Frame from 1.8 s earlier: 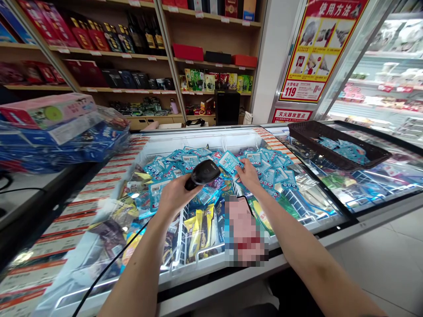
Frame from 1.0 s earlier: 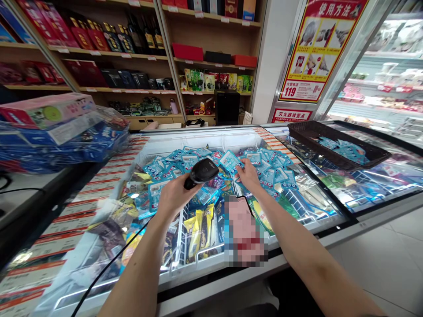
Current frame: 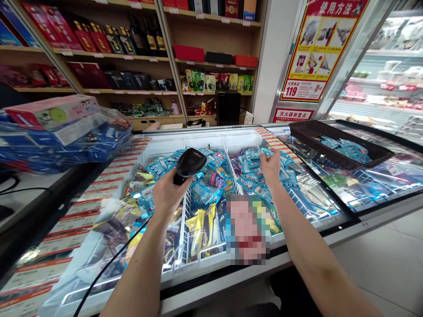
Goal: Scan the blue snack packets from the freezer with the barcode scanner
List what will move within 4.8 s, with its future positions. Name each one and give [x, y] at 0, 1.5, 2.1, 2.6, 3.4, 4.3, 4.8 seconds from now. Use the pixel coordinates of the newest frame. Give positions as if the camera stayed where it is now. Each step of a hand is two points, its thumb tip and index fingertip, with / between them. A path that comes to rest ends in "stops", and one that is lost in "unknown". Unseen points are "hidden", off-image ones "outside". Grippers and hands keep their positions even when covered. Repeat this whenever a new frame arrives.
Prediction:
black barcode scanner: [190, 164] [176, 162] [202, 168] [206, 171] [207, 171] [203, 169] [193, 164]
blue snack packet: hidden hidden [233, 159] [234, 159] [234, 159] [266, 154] [268, 156]
left hand: [192, 176]/[183, 176] [181, 173]/[173, 175] [203, 180]/[196, 180] [207, 182]/[199, 179] [206, 183]/[199, 180] [204, 181]/[196, 179] [195, 177]/[187, 177]

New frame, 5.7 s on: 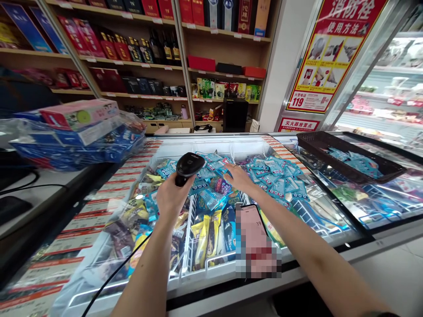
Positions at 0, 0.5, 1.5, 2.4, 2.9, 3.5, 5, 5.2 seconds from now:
black barcode scanner: [189, 166] [189, 166] [198, 169] [216, 175] [217, 174] [217, 174] [213, 172] [212, 171]
blue snack packet: hidden [210, 163] [223, 168] [244, 167] [245, 167] [244, 168] [279, 166] hidden
left hand: [194, 177]/[185, 179] [194, 177]/[185, 178] [201, 180]/[192, 182] [218, 186]/[209, 186] [219, 187]/[210, 187] [219, 187]/[211, 186] [215, 184]/[205, 185] [215, 183]/[205, 185]
right hand: [225, 175]/[222, 166] [213, 172]/[211, 163] [222, 177]/[228, 172] [248, 173]/[250, 174] [248, 174]/[251, 176] [248, 175]/[250, 177] [275, 162]/[276, 162] [264, 168]/[267, 163]

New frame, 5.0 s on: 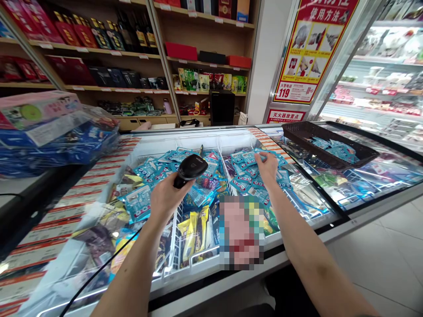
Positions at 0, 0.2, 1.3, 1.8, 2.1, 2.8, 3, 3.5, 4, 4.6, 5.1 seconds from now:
black barcode scanner: [191, 168] [191, 167] [193, 165] [196, 167] [200, 168] [203, 170] [204, 170] [204, 170] [204, 170] [201, 169] [183, 167]
blue snack packet: hidden hidden [215, 166] [223, 166] [225, 167] [223, 165] [224, 165] [224, 166] [229, 161] [246, 161] hidden
left hand: [193, 180]/[184, 182] [193, 180]/[184, 182] [194, 176]/[186, 177] [199, 179]/[191, 178] [202, 181]/[195, 180] [204, 182]/[196, 182] [204, 182]/[196, 182] [205, 183]/[197, 182] [204, 183]/[197, 180] [201, 182]/[194, 179] [186, 180]/[176, 179]
right hand: [257, 154]/[259, 154] [247, 161]/[249, 156] [211, 173]/[220, 162] [230, 168]/[233, 166] [230, 168]/[233, 165] [228, 168]/[230, 164] [228, 168]/[230, 165] [228, 167]/[231, 165] [235, 162]/[236, 158] [242, 165]/[252, 158] [240, 163]/[242, 157]

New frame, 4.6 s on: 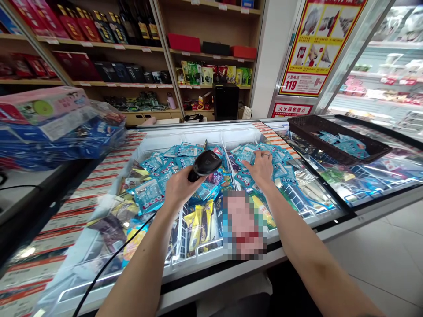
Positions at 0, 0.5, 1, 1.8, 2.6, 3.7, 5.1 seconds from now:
black barcode scanner: [206, 164] [187, 162] [166, 165] [173, 168] [196, 173] [193, 172] [186, 169]
blue snack packet: hidden hidden [205, 158] [202, 159] [218, 161] [228, 155] hidden
left hand: [206, 176]/[198, 174] [191, 174]/[181, 173] [169, 178]/[161, 178] [175, 180]/[168, 180] [194, 186]/[188, 182] [193, 185]/[187, 180] [186, 182]/[180, 179]
right hand: [246, 160]/[256, 153] [244, 158]/[247, 152] [211, 168]/[211, 166] [206, 165]/[212, 162] [223, 165]/[229, 163] [235, 157]/[239, 154] [240, 159]/[243, 152]

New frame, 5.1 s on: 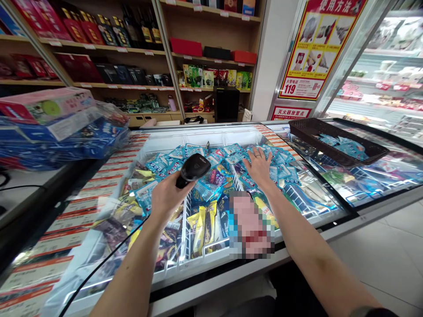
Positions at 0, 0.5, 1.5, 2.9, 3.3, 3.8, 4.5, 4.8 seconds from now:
black barcode scanner: [194, 168] [191, 167] [197, 171] [217, 162] [217, 162] [218, 163] [202, 158] [193, 156]
blue snack packet: hidden hidden [226, 162] [233, 159] [233, 158] [234, 158] [251, 152] [241, 154]
left hand: [195, 181]/[187, 178] [192, 179]/[184, 178] [197, 183]/[190, 178] [219, 174]/[210, 172] [218, 174]/[211, 171] [218, 174]/[210, 171] [204, 170]/[196, 169] [196, 169]/[187, 169]
right hand: [245, 159]/[248, 152] [227, 165]/[227, 160] [234, 160]/[235, 159] [239, 160]/[238, 157] [239, 160]/[239, 158] [240, 160]/[239, 157] [259, 153]/[257, 148] [252, 155]/[248, 152]

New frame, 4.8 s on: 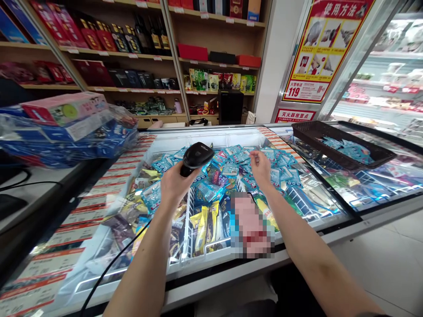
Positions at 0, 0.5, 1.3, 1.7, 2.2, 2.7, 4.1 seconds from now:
black barcode scanner: [197, 157] [177, 159] [189, 165] [198, 166] [207, 169] [209, 169] [193, 162]
blue snack packet: hidden [201, 173] [215, 169] [236, 158] [233, 161] [231, 163] [238, 168]
left hand: [199, 169]/[191, 169] [181, 172]/[174, 172] [191, 177]/[183, 175] [199, 179]/[192, 177] [207, 182]/[201, 177] [209, 182]/[202, 180] [195, 176]/[187, 175]
right hand: [253, 156]/[250, 154] [205, 172]/[207, 174] [218, 168]/[223, 169] [237, 165]/[242, 167] [234, 167]/[240, 169] [232, 168]/[239, 170] [236, 172]/[239, 163]

